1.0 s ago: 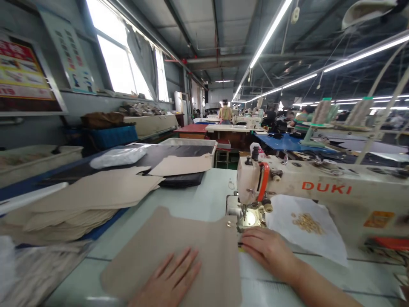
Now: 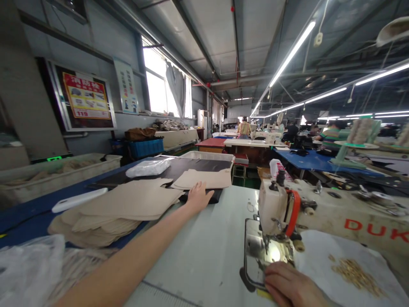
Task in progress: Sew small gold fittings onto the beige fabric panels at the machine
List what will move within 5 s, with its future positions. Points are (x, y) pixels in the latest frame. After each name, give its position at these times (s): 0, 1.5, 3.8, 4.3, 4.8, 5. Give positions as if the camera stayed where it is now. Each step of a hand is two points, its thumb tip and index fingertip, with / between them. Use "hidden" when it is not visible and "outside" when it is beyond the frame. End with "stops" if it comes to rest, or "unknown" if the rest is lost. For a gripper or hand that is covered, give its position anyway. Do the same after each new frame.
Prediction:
beige fabric panel: (131, 199) outside (221, 300) (212, 271) (218, 258) (218, 257)
small beige fabric strip: hidden hidden hidden (244, 233) (252, 239) (254, 246)
left hand: (214, 192)/(211, 184) outside unknown
right hand: (270, 285)/(264, 288) outside/(253, 297) outside/(264, 293) (334, 254)/(335, 257) unknown

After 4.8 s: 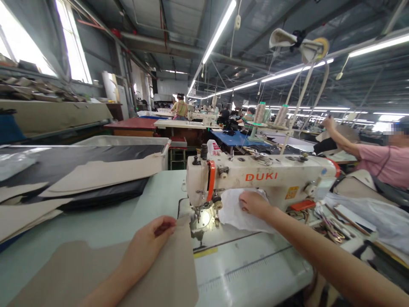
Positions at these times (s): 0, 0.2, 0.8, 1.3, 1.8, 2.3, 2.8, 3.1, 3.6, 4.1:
beige fabric panel: (112, 277) (107, 278) (105, 258) stops
small gold ring fitting: hidden (235, 205) (190, 224) (187, 233) (191, 234) (189, 232) (184, 228) (182, 239) (178, 243) (180, 239)
small beige fabric strip: (180, 223) (182, 229) (186, 232) (184, 235) (186, 235) (185, 233) (181, 228) (180, 240) (179, 244) (183, 237)
left hand: (175, 228)/(176, 228) (180, 233)/(180, 232) (184, 234)/(178, 232) (184, 234)/(179, 232) (184, 236)/(179, 232) (185, 234)/(179, 231) (183, 230)/(182, 229) (185, 239)/(181, 239) (177, 247)/(177, 245) (183, 243)/(175, 243)

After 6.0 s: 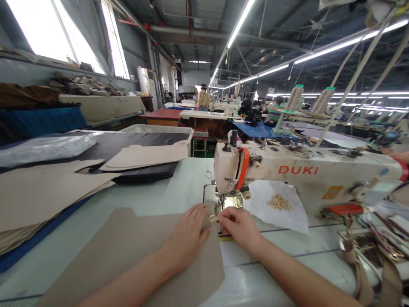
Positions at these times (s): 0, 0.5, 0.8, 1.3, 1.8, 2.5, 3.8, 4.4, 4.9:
beige fabric panel: (141, 256) (138, 267) (138, 267) (137, 268) (141, 266) (142, 259) (146, 253) (144, 258) (157, 243)
left hand: (208, 227)/(212, 211) (209, 230)/(212, 220) (210, 220)/(213, 228) (211, 220)/(214, 227) (213, 220)/(214, 229) (215, 221)/(214, 229) (216, 219)/(215, 227) (212, 223)/(219, 224) (221, 213)/(226, 215)
right hand: (220, 220)/(218, 225) (216, 222)/(217, 223) (216, 221)/(218, 222) (222, 220)/(220, 225) (221, 225)/(223, 230) (219, 244)/(215, 243) (218, 243)/(217, 246) (218, 234)/(219, 236) (226, 226)/(226, 227)

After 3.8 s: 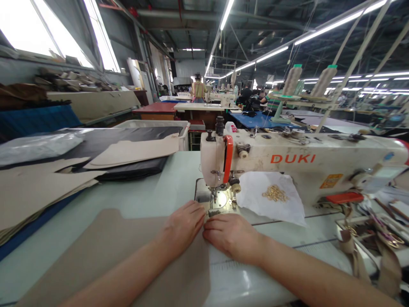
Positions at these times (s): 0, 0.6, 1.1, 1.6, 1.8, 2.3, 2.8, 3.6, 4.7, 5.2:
beige fabric panel: (125, 256) (122, 262) (139, 244) (145, 232) (145, 232) (145, 240) (144, 239) (147, 234) (126, 283) (105, 114)
left hand: (206, 214)/(205, 223) (201, 219)/(209, 220) (211, 209)/(217, 210) (213, 202)/(217, 202) (213, 201)/(217, 203) (212, 203)/(217, 203) (212, 205)/(216, 206) (213, 202)/(216, 202) outside/(169, 270) (118, 132)/(123, 127)
right hand: (208, 239)/(207, 242) (208, 230)/(209, 232) (217, 221)/(218, 222) (218, 215)/(217, 215) (218, 214)/(217, 214) (217, 217)/(216, 217) (218, 222)/(216, 222) (218, 218)/(215, 215) (210, 242)/(200, 239) (209, 235)/(198, 232)

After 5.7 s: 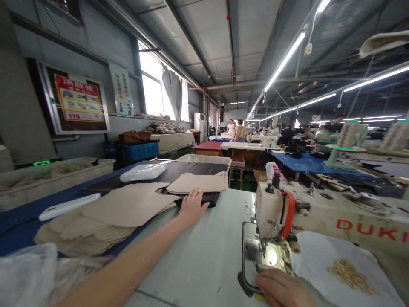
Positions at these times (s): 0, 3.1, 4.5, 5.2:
beige fabric panel: (128, 203) outside (218, 260) (213, 261)
right hand: (267, 288)/(255, 284) (261, 299)/(250, 285) (334, 262)/(333, 266) (334, 257)/(325, 257)

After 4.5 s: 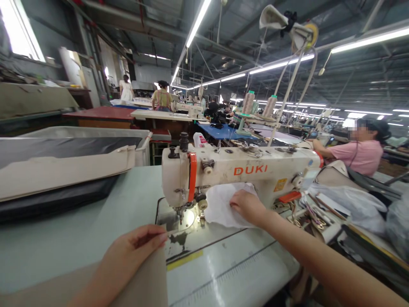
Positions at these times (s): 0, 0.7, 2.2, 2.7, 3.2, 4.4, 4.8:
beige fabric panel: (96, 286) (78, 297) outside stops
small gold ring fitting: hidden (229, 201) (172, 233) (171, 242) (164, 251) (160, 258) (160, 253)
small beige fabric strip: (171, 233) (175, 235) (166, 239) (168, 248) (161, 252) (159, 260) (160, 256)
left hand: (168, 234)/(168, 238) (168, 237)/(169, 242) (166, 243)/(162, 251) (170, 249)/(167, 253) (166, 249)/(161, 249) (164, 261)/(161, 258) (157, 261)/(157, 260)
right hand: (233, 205)/(233, 207) (233, 202)/(228, 205) (173, 237)/(172, 235) (177, 242)/(167, 246) (164, 251)/(171, 253) (160, 257)/(167, 256) (162, 259)/(166, 259)

